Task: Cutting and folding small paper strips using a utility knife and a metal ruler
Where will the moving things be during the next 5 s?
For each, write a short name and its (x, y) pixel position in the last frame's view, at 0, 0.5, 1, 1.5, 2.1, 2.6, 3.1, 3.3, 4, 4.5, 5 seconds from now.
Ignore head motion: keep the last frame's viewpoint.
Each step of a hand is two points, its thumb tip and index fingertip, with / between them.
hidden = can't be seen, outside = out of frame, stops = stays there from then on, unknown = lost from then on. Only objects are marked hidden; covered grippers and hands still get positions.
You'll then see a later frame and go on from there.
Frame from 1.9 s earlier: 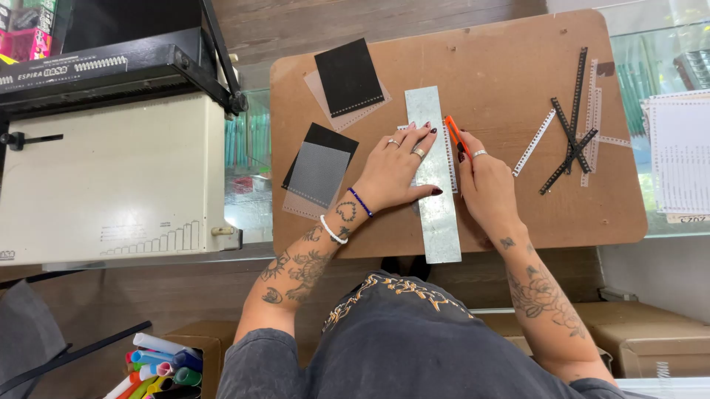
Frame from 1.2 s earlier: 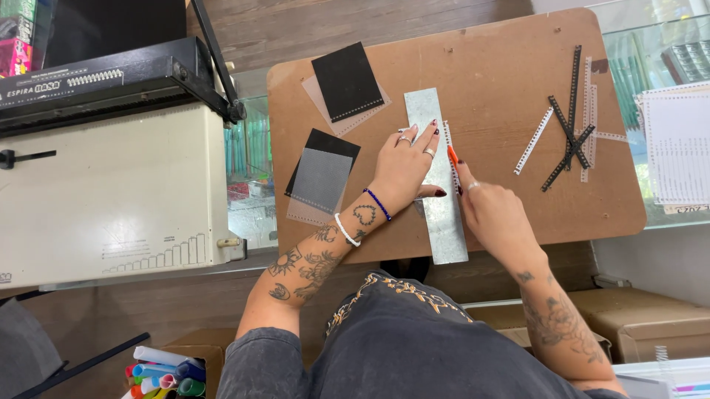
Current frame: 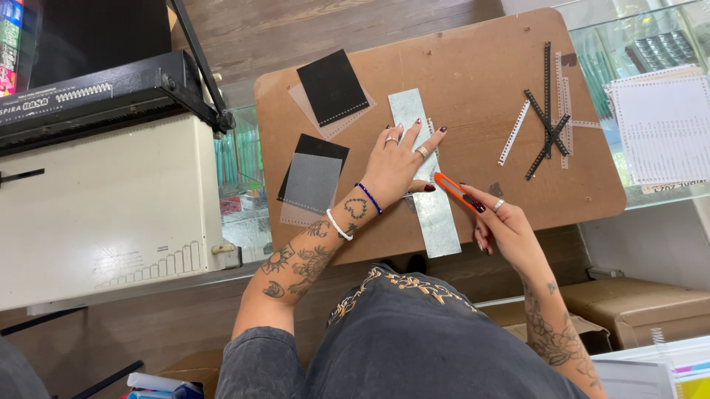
orange utility knife: (457, 192) (468, 153) (436, 130) (457, 182) (452, 151) (453, 133) (463, 200) (442, 227) (557, 189) (440, 241) (447, 238)
metal ruler: (425, 173) (426, 172) (425, 174) (426, 173) (425, 174) (425, 173) (423, 172) (420, 171) (471, 151) (423, 171) (424, 169)
small printed paper sheets: (392, 132) (392, 132) (392, 133) (392, 133) (390, 133) (390, 134) (401, 171) (400, 171) (409, 181) (406, 161) (408, 163)
long white punched paper strip: (435, 151) (435, 151) (435, 151) (435, 151) (435, 151) (473, 123) (486, 118) stops
short white punched paper strip: hidden hidden hidden hidden hidden hidden hidden hidden (429, 195) (442, 155) (442, 155)
left hand: (432, 189)/(440, 130) (434, 190)/(423, 131) (430, 190)/(421, 131) (430, 190)/(421, 133) (430, 190)/(420, 132) (430, 190)/(420, 132) (404, 164)/(401, 123) (389, 160)/(398, 132) (397, 197)/(413, 162) (400, 184)/(396, 149) (409, 182)/(406, 143)
right hand: (479, 206)/(463, 189) (483, 175)/(474, 152) (449, 150)/(441, 128) (482, 209)/(465, 180) (472, 183)/(462, 152) (468, 164)/(462, 134) (463, 232)/(450, 212) (450, 254)/(441, 229) (531, 202)/(528, 202) (445, 247)/(446, 253) (449, 246)/(450, 248)

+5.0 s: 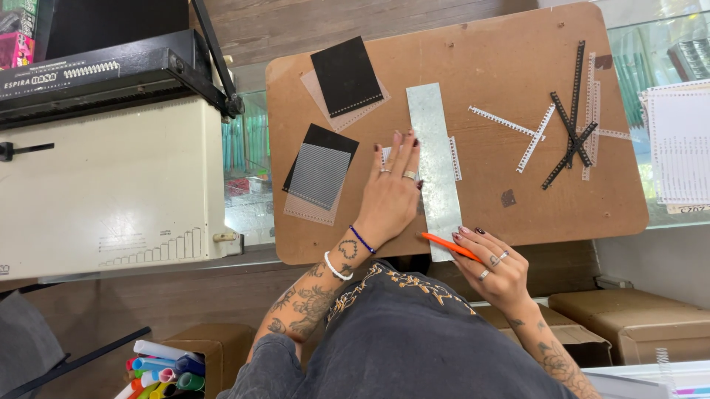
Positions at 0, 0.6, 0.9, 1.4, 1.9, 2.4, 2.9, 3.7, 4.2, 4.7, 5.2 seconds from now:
orange utility knife: (453, 247) (504, 209) (514, 175) (493, 170) (467, 159) (459, 152) (466, 200) (470, 190) (518, 166) (463, 151) (459, 173)
left hand: (419, 183)/(419, 143) (442, 191)/(441, 146) (443, 189)/(442, 145) (446, 192)/(442, 145) stops
right hand: (454, 255)/(455, 257) (495, 239)/(486, 223) (519, 199)/(533, 162) (498, 184)/(497, 162) (473, 177)/(471, 152) (468, 180)/(463, 155) (480, 236)/(473, 205) (482, 206)/(471, 188) (521, 182)/(521, 160) (473, 169)/(464, 146) (477, 201)/(467, 178)

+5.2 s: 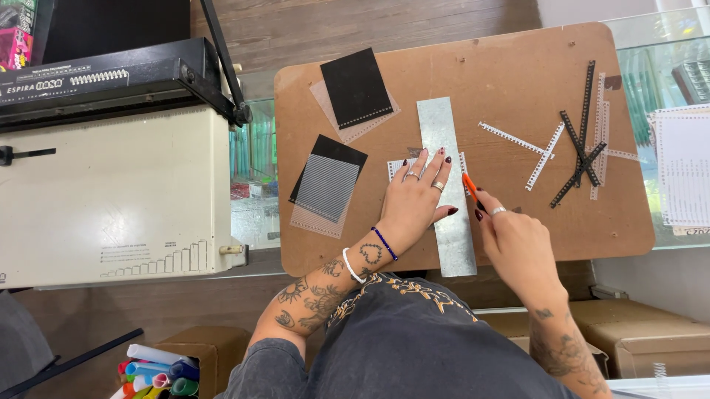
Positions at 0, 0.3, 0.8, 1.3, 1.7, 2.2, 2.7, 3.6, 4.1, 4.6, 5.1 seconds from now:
orange utility knife: (472, 191) (478, 186) (454, 250) (502, 252) (552, 247) (574, 237) (506, 249) (498, 235) (483, 230) (473, 224) (478, 218)
metal ruler: (447, 186) (447, 187) (445, 191) (466, 185) (481, 182) (492, 178) (463, 181) (457, 178) stops
small printed paper sheets: (426, 178) (427, 179) (416, 183) (422, 182) (424, 182) (420, 178) (398, 211) (324, 204) (321, 206) (314, 204) (315, 191)
left hand: (451, 210)/(448, 161) (453, 209)/(448, 161) (378, 163)/(391, 134) (410, 198)/(382, 162) (411, 198)/(383, 168) (391, 179)/(382, 152) (376, 226)/(371, 223) (305, 226)/(291, 230) (304, 226)/(271, 207) (314, 227)/(271, 218) (300, 208)/(285, 192)
right hand: (489, 220)/(479, 196) (495, 214)/(485, 188) (451, 286)/(456, 257) (509, 258)/(497, 251) (546, 249)/(534, 241) (556, 249)/(548, 236) (505, 257)/(498, 250) (497, 247)/(492, 245) (484, 242)/(476, 234) (475, 235)/(465, 229) (472, 235)/(466, 219)

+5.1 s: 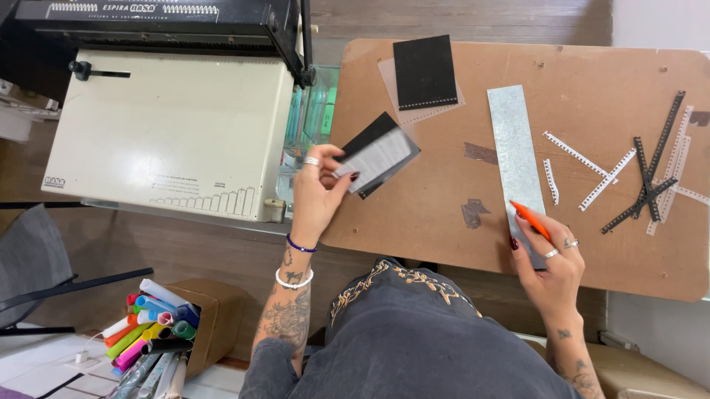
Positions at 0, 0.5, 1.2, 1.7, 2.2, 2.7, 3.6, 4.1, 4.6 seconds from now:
orange utility knife: (531, 222) (543, 176) (551, 169) (550, 167) (520, 171) (522, 168) (528, 159) (521, 160) (510, 169)
small printed paper sheets: (374, 160) (463, 192) (481, 176) (479, 185) (480, 188) (479, 186) (479, 186) (474, 185) (471, 181)
translucent punched plastic cover: (373, 157) (468, 190) (487, 169) (483, 182) (485, 185) (483, 183) (486, 183) (482, 181) (478, 177)
left hand: (352, 175)/(341, 156) (422, 196)/(427, 180) (448, 187)/(445, 174) (451, 184)/(440, 180) (444, 184)/(440, 182) (443, 186)/(440, 185) (451, 202)/(450, 199) (447, 199)/(444, 197) (442, 197)/(440, 196)
right hand: (521, 238)/(518, 220) (497, 212)/(518, 176) (514, 198)/(520, 201) (498, 202)/(516, 178) (492, 198)/(498, 198) (487, 194)/(495, 196) (498, 193)/(500, 195) (493, 198)/(498, 205) (487, 208)/(489, 219)

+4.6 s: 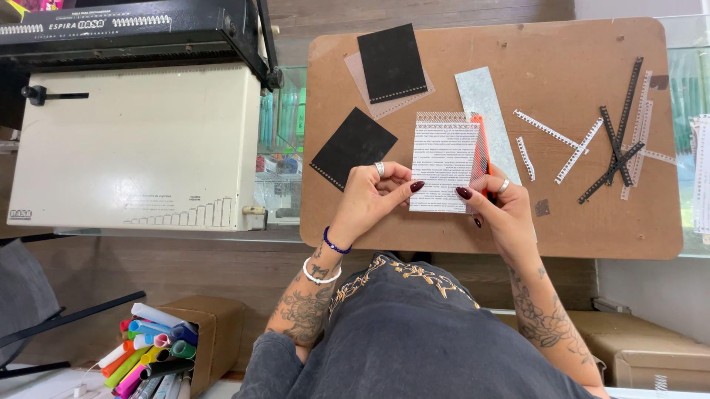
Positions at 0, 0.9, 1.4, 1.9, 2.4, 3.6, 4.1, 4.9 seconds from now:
orange utility knife: (481, 151) (486, 150) (489, 150) (489, 149) (467, 160) (472, 149) (470, 155) (468, 155)
small printed paper sheets: (445, 166) (446, 168) (447, 166) (447, 164) (424, 183) (432, 178) stops
translucent punched plastic cover: (450, 162) (452, 162) (452, 160) (452, 159) (428, 175) (437, 175) stops
left hand: (418, 186)/(416, 185) (418, 187)/(415, 187) (419, 185)/(417, 185) (418, 183)/(417, 183) (403, 166)/(387, 128) (409, 186)/(407, 186) (409, 183)/(411, 185) (406, 179)/(409, 181)
right hand: (463, 191)/(467, 202) (458, 193)/(463, 204) (458, 192)/(465, 202) (461, 191)/(466, 199) (446, 205)/(453, 204) (455, 194)/(462, 192) (459, 197)/(460, 194) (457, 191)/(460, 192)

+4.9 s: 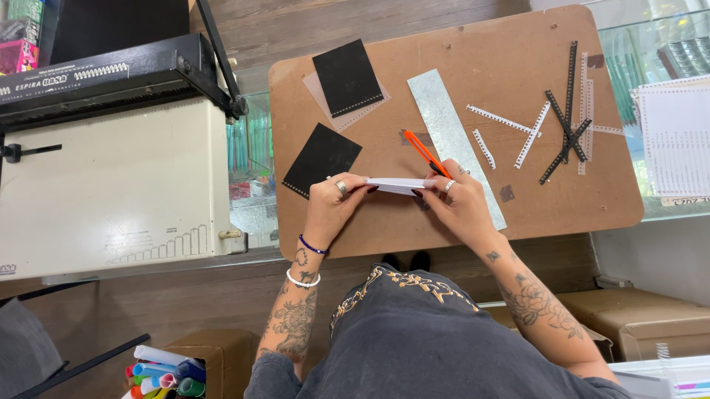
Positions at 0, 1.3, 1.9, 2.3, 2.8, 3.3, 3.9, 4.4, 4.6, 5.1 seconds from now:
orange utility knife: (426, 154) (452, 144) (470, 143) (478, 142) (482, 142) (480, 139) (480, 142) (464, 144) (435, 151) (431, 149)
small printed paper sheets: (397, 185) (417, 179) (430, 178) (434, 174) (435, 171) (433, 170) (433, 170) (422, 172) (417, 184) (414, 179)
translucent punched plastic cover: (401, 182) (423, 173) (437, 171) (440, 168) (442, 166) (440, 164) (440, 164) (427, 168) (423, 182) (418, 177)
left hand: (370, 185)/(373, 186) (387, 200)/(389, 188) (396, 202)/(397, 188) (401, 202)/(403, 187) (401, 198)/(404, 186) (402, 198)/(402, 185) (401, 198)/(401, 184) (386, 188)/(392, 182) (374, 189)/(380, 188) (382, 188)/(381, 188)
right hand: (421, 189)/(425, 190) (437, 197)/(445, 196) (450, 196)/(460, 200) (461, 194)/(468, 199) (462, 192)/(469, 197) (460, 189)/(467, 196) (458, 194)/(466, 201) (438, 190)/(447, 188) (424, 194)/(434, 186) (426, 189)/(432, 183)

